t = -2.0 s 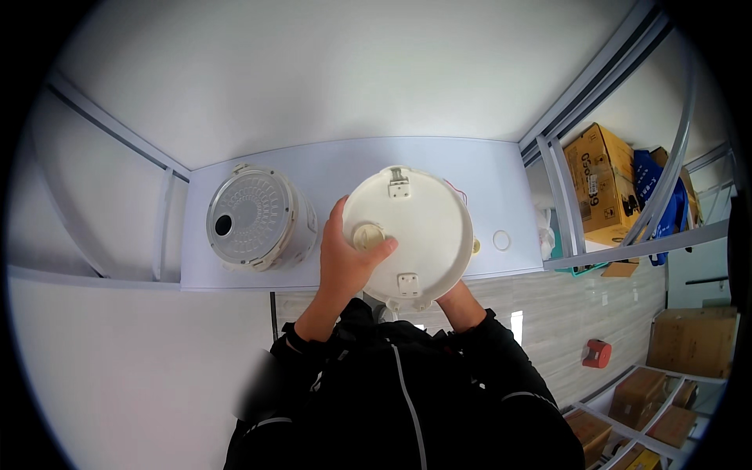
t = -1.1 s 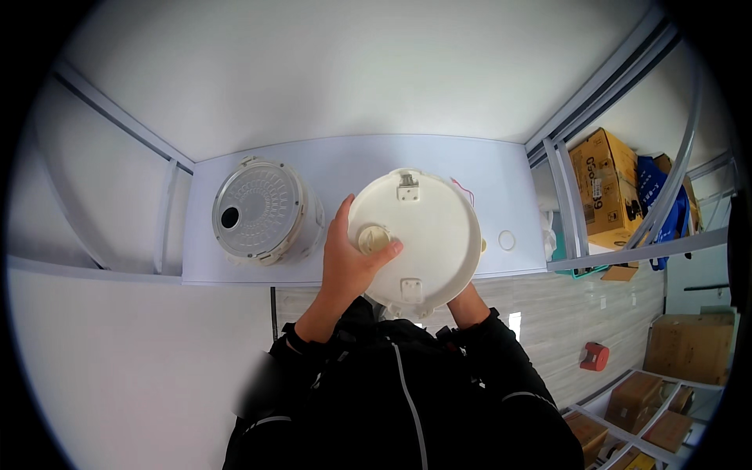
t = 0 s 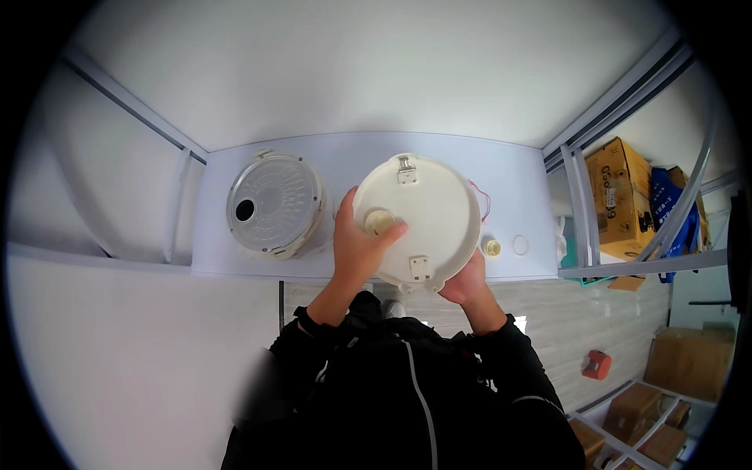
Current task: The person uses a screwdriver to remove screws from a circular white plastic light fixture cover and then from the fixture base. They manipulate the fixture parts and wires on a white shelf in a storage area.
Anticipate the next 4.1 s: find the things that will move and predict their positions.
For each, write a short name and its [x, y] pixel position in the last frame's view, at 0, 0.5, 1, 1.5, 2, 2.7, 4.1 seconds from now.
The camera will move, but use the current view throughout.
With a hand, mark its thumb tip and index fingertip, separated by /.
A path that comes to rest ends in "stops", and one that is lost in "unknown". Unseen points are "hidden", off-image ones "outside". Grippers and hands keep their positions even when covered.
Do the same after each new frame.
round white plastic cover: [416, 222] [414, 217] [414, 217] [413, 218] [423, 201] [420, 202] [397, 224]
left hand: [401, 226]/[358, 192] [402, 223]/[349, 184] [402, 224]/[349, 185] [402, 225]/[343, 185] [410, 237]/[399, 219] [412, 241]/[407, 228] [394, 254]/[390, 245]
right hand: [465, 226]/[425, 216] [434, 270]/[425, 243] [435, 273]/[423, 243] [431, 277]/[419, 245] [434, 259]/[421, 238] [426, 253]/[423, 234] [426, 254]/[443, 232]

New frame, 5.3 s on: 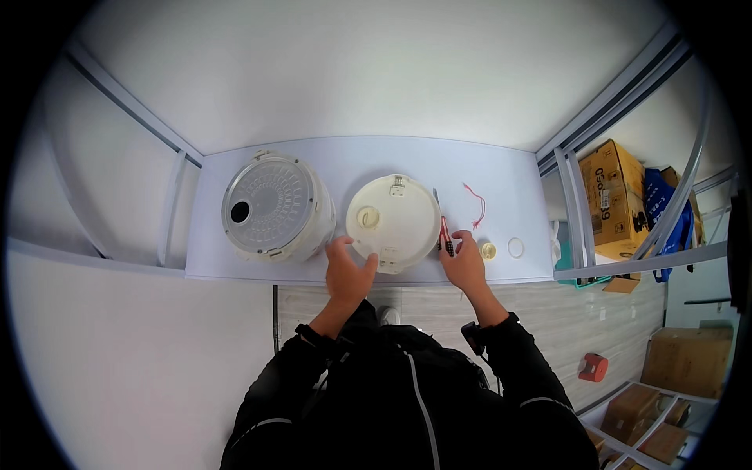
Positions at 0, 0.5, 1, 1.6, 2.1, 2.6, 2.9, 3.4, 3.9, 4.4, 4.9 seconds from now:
left hand: [373, 257]/[353, 242] [371, 258]/[361, 244] [361, 240]/[351, 224] [353, 233]/[350, 227] [350, 235]/[347, 237] [353, 237]/[350, 235] [351, 245]/[348, 243] [362, 248]/[361, 245] [366, 251]/[367, 242] [366, 253]/[365, 238] [368, 254]/[369, 247]
right hand: [443, 252]/[454, 236] [439, 252]/[451, 238] [438, 253]/[449, 236] [436, 256]/[445, 239] [435, 256]/[445, 238] [434, 256]/[443, 237] [434, 256]/[443, 236] [437, 251]/[449, 236] [421, 242]/[432, 239] stops

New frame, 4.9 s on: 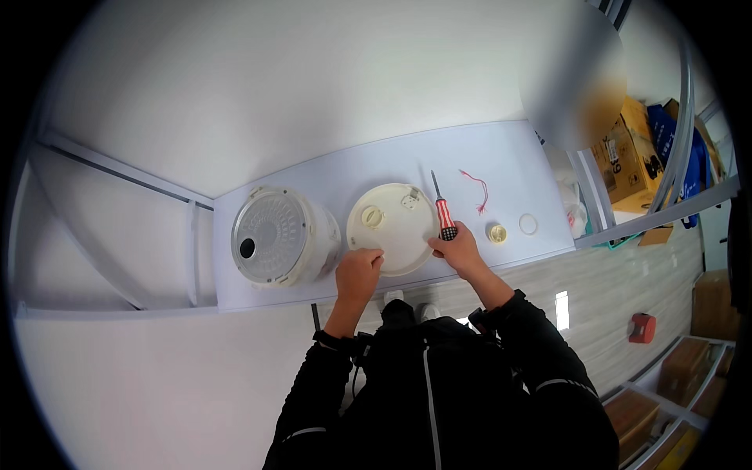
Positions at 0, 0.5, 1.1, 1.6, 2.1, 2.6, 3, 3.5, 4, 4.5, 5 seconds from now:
round white plastic cover: [390, 228] [390, 228] [390, 228] [390, 228] [390, 228] [390, 228] [390, 228] [390, 228] [390, 228] [403, 216] [398, 217]
screwdriver with stars-and-stripes handle: [443, 211] [443, 212] [456, 202] [448, 229] [426, 254] [423, 252] [409, 250] [419, 244] [423, 240] [404, 245] [408, 246]
left hand: [380, 260]/[380, 253] [383, 262]/[380, 256] [395, 256]/[392, 250] [407, 251]/[403, 244] [413, 249]/[410, 242] [415, 249]/[411, 242] [416, 250]/[413, 243] [418, 249]/[416, 245] [413, 250]/[400, 229] [396, 249]/[374, 225] [411, 249]/[383, 225]
right hand: [429, 240]/[439, 232] [430, 239]/[439, 232] [450, 228]/[463, 207] [460, 246]/[464, 219] [437, 268]/[431, 248] [429, 264]/[428, 238] [419, 251]/[410, 223] [424, 250]/[434, 231] [424, 237]/[443, 226] [417, 254]/[407, 233] [414, 249]/[419, 233]

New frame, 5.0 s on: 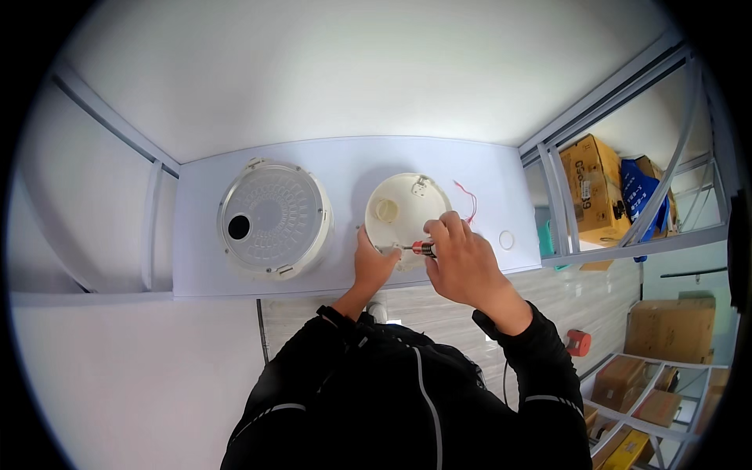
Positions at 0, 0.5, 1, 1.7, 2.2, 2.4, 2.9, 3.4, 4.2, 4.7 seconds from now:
screwdriver with stars-and-stripes handle: [422, 248] [427, 252] [426, 252] [423, 256] [423, 254] [417, 253] [418, 250] [439, 234] [454, 237] [455, 237]
left hand: [396, 249]/[369, 221] [400, 250]/[376, 228] [399, 249]/[374, 228] [400, 249]/[375, 228] [400, 249]/[375, 228] [398, 248]/[374, 228] [391, 243]/[376, 229] [387, 239]/[370, 227] [372, 240]/[370, 237] [374, 228]/[370, 226]
right hand: [426, 251]/[436, 236] [424, 257]/[439, 237] [428, 259]/[440, 242] [427, 263]/[433, 249] [429, 263]/[444, 253] [420, 269]/[425, 251] [414, 255]/[433, 253] [434, 237]/[449, 223] [462, 233]/[470, 224] [461, 235]/[468, 225]

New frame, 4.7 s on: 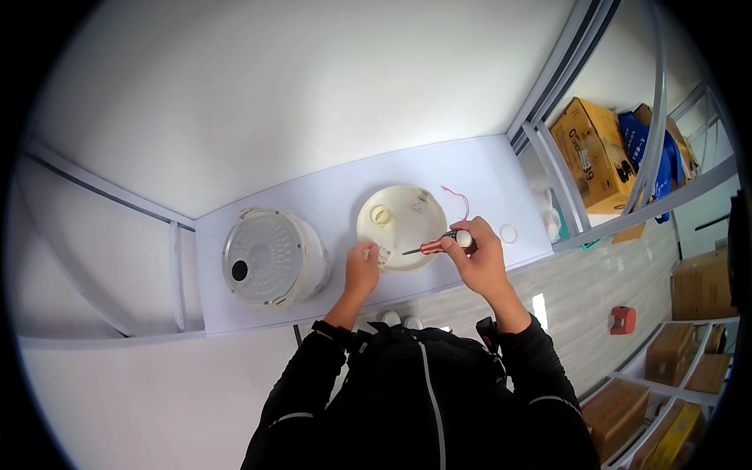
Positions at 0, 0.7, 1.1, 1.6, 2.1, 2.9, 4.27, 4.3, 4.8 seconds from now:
round white plastic cover: [402, 228] [402, 228] [402, 228] [402, 228] [413, 230] [423, 233] [429, 233] stops
screwdriver with stars-and-stripes handle: [438, 244] [447, 248] [453, 249] [457, 252] [445, 247] [428, 249] [418, 250] stops
left hand: [375, 248]/[373, 246] [383, 248]/[380, 245] [385, 248]/[382, 245] [387, 248]/[385, 245] [395, 251]/[393, 247] [401, 255]/[401, 251] [406, 261]/[406, 252] [407, 262]/[406, 252] [414, 266]/[409, 252]
right hand: [443, 241]/[451, 230] [450, 245]/[460, 233] [455, 248]/[465, 235] [458, 253]/[468, 238] [442, 253]/[455, 235] [426, 256]/[436, 238] [417, 259]/[429, 235] [417, 259]/[430, 233] [425, 256]/[422, 226]

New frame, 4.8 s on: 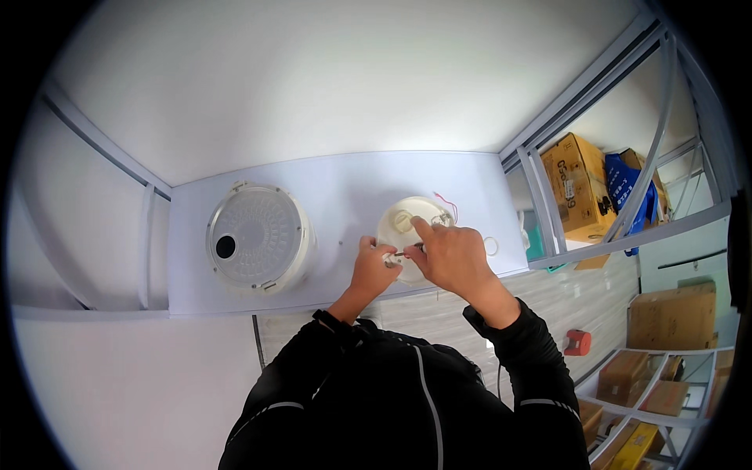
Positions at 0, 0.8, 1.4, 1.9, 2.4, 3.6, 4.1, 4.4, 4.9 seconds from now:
screwdriver with stars-and-stripes handle: [411, 250] [410, 255] [411, 252] [408, 256] [407, 257] [410, 252] [432, 241] [427, 250] [435, 250]
left hand: [397, 266]/[393, 251] [398, 266]/[393, 252] [398, 267]/[392, 253] [398, 268]/[390, 254] [397, 269]/[390, 255] [394, 267]/[387, 254] [369, 261]/[366, 245] [364, 262]/[362, 254] [362, 263]/[360, 266]
right hand: [420, 256]/[421, 226] [406, 254]/[414, 221] [412, 260]/[421, 233] [416, 265]/[420, 235] [407, 264]/[415, 234] [414, 261]/[417, 242] [438, 250]/[444, 232] [431, 259]/[437, 242] [440, 260]/[445, 243]

